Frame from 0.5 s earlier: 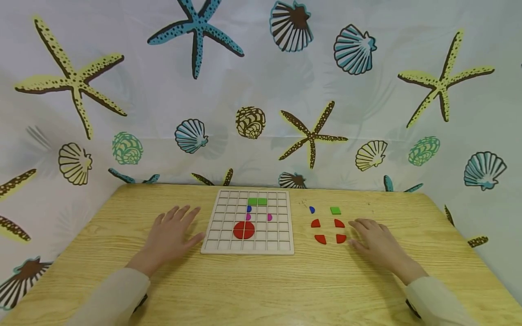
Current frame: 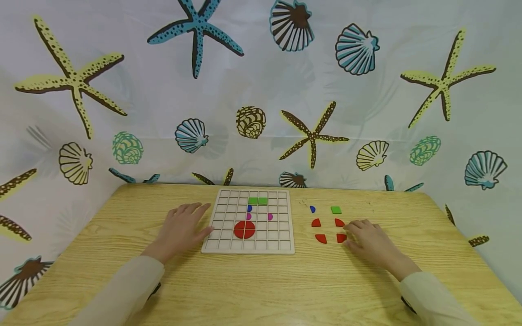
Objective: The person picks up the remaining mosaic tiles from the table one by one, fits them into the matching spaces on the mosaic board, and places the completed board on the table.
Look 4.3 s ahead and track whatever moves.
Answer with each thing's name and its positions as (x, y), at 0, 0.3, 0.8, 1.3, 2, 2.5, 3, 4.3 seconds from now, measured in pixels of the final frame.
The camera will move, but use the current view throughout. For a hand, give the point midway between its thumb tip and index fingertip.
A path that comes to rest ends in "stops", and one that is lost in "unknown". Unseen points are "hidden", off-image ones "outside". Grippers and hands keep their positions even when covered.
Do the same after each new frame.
red quarter-circle tile: (341, 238) (341, 238) (342, 239) (342, 239) (339, 235) (322, 233) (300, 233) (273, 235)
left hand: (204, 211) (208, 211) (211, 219) stops
right hand: (322, 228) (320, 232) (319, 233) (319, 234) (315, 230) (300, 228) (281, 227) (257, 229)

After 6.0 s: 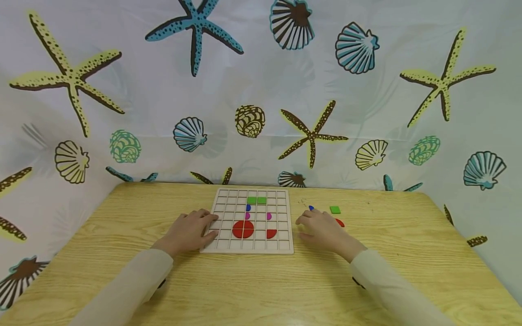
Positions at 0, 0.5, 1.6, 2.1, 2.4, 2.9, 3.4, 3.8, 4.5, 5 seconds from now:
red quarter-circle tile: (320, 238) (320, 238) (320, 237) (320, 236) (316, 233) (302, 232) (282, 232) (271, 231) (262, 232) (261, 232)
right hand: (280, 223) (297, 227) (302, 232) (301, 231) (298, 228) (285, 227) (267, 226) (257, 226) (249, 226) (248, 226)

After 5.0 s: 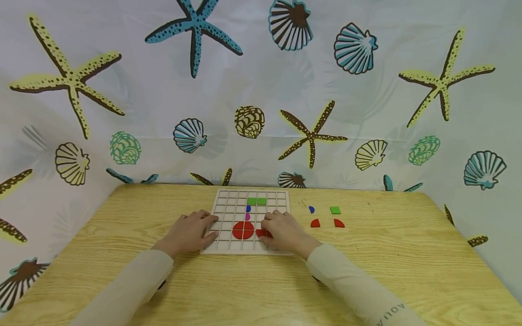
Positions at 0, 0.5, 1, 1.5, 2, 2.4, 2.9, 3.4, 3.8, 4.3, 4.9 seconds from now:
right hand: (248, 227) (249, 227) (249, 227) (255, 224) (272, 221) (285, 219) (294, 217) stops

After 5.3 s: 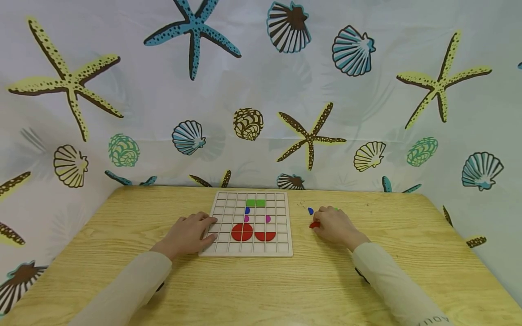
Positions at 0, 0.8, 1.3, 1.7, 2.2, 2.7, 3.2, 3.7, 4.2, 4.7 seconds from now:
red quarter-circle tile: (314, 225) (305, 223) (289, 223) (276, 224) (264, 226) (260, 226) stops
right hand: (296, 221) (288, 218) (273, 218) (260, 219) (250, 220) (246, 219) (247, 219) (247, 220) (248, 219) (259, 218)

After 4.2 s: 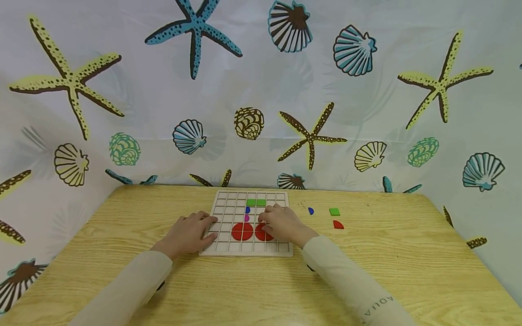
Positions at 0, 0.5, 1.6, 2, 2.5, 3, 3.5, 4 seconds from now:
right hand: (248, 219) (259, 217) (300, 217) (310, 217) (317, 218) (316, 219) stops

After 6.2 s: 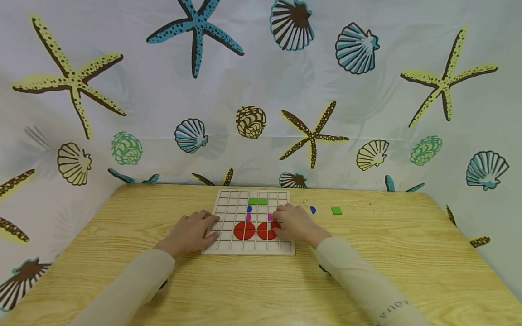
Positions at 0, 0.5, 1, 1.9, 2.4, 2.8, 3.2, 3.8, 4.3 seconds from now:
right hand: (260, 220) (258, 219) (257, 219) (258, 219) (259, 219) (259, 218) (270, 215) (288, 209) (295, 206)

